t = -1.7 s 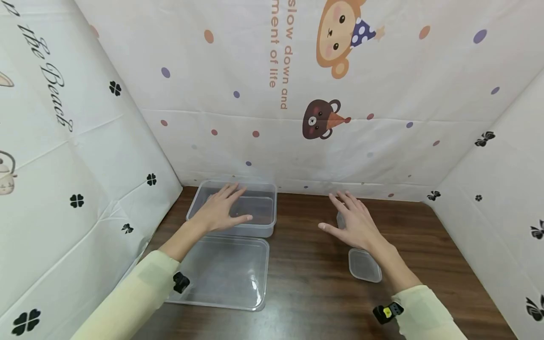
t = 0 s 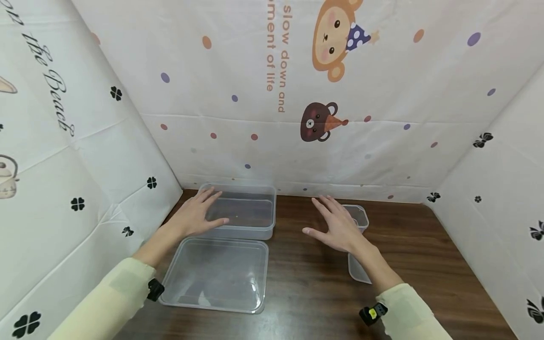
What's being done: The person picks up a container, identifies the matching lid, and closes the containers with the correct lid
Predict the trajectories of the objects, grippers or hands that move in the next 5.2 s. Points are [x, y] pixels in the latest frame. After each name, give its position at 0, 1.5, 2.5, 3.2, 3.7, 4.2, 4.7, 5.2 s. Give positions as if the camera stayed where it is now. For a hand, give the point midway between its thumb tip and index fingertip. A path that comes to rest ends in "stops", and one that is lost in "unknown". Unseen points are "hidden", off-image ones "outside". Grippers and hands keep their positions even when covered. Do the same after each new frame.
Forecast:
left hand: [224, 208] [200, 215] [185, 224] [183, 230] [180, 233] [182, 235] [181, 244] [180, 251]
right hand: [311, 216] [296, 222] [289, 229] unknown

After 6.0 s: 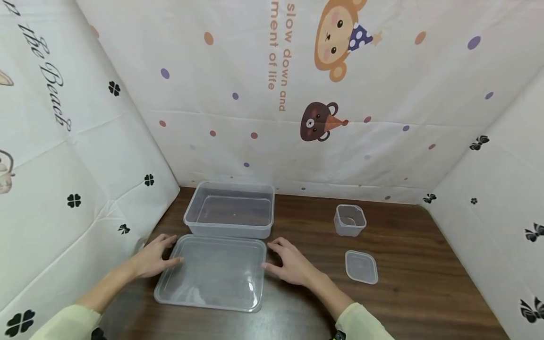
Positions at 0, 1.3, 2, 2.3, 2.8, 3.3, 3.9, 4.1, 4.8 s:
right hand: [266, 257] [266, 262] [264, 268] [264, 268] [266, 269] [268, 267] stops

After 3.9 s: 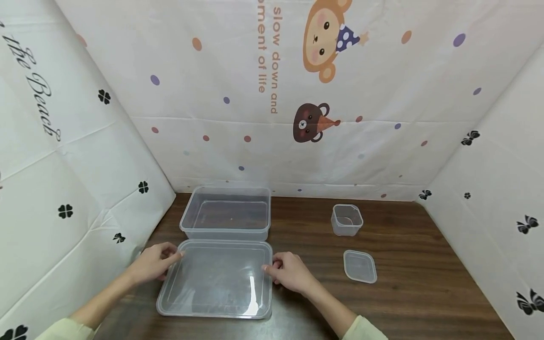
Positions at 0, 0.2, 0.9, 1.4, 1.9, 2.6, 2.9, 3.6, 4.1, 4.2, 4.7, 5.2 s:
large clear rectangular plastic lid: [219, 277] [219, 277] [218, 276] [219, 274] [219, 269] [219, 258] [223, 247] [227, 228] [228, 226] stops
left hand: [180, 255] [180, 257] [179, 254] [178, 252] [179, 248] [178, 234] [179, 224] [173, 211] stops
right hand: [265, 271] [265, 270] [267, 267] [269, 264] [269, 263] [269, 248] [272, 238] [277, 223] stops

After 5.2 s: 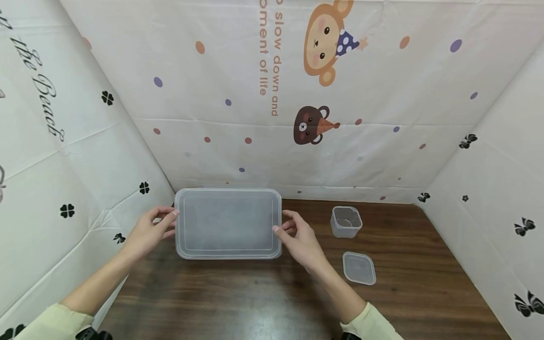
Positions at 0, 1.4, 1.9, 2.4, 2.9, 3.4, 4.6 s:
large clear rectangular plastic lid: [229, 224] [226, 216] [226, 213] stops
left hand: [175, 212] [167, 205] [165, 205] [162, 204] [162, 205] [162, 206] [166, 209]

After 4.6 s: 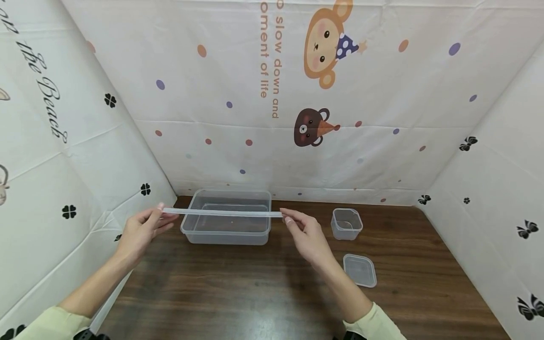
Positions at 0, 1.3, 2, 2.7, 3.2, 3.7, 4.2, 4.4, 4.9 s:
large clear rectangular plastic lid: [223, 213] [227, 220] [230, 224] [236, 229] [234, 228] [233, 223] [232, 219] [231, 218] [228, 215]
left hand: [167, 210] [174, 218] [177, 224] [183, 228] [183, 224] [183, 218] [185, 214] [184, 214] [182, 211]

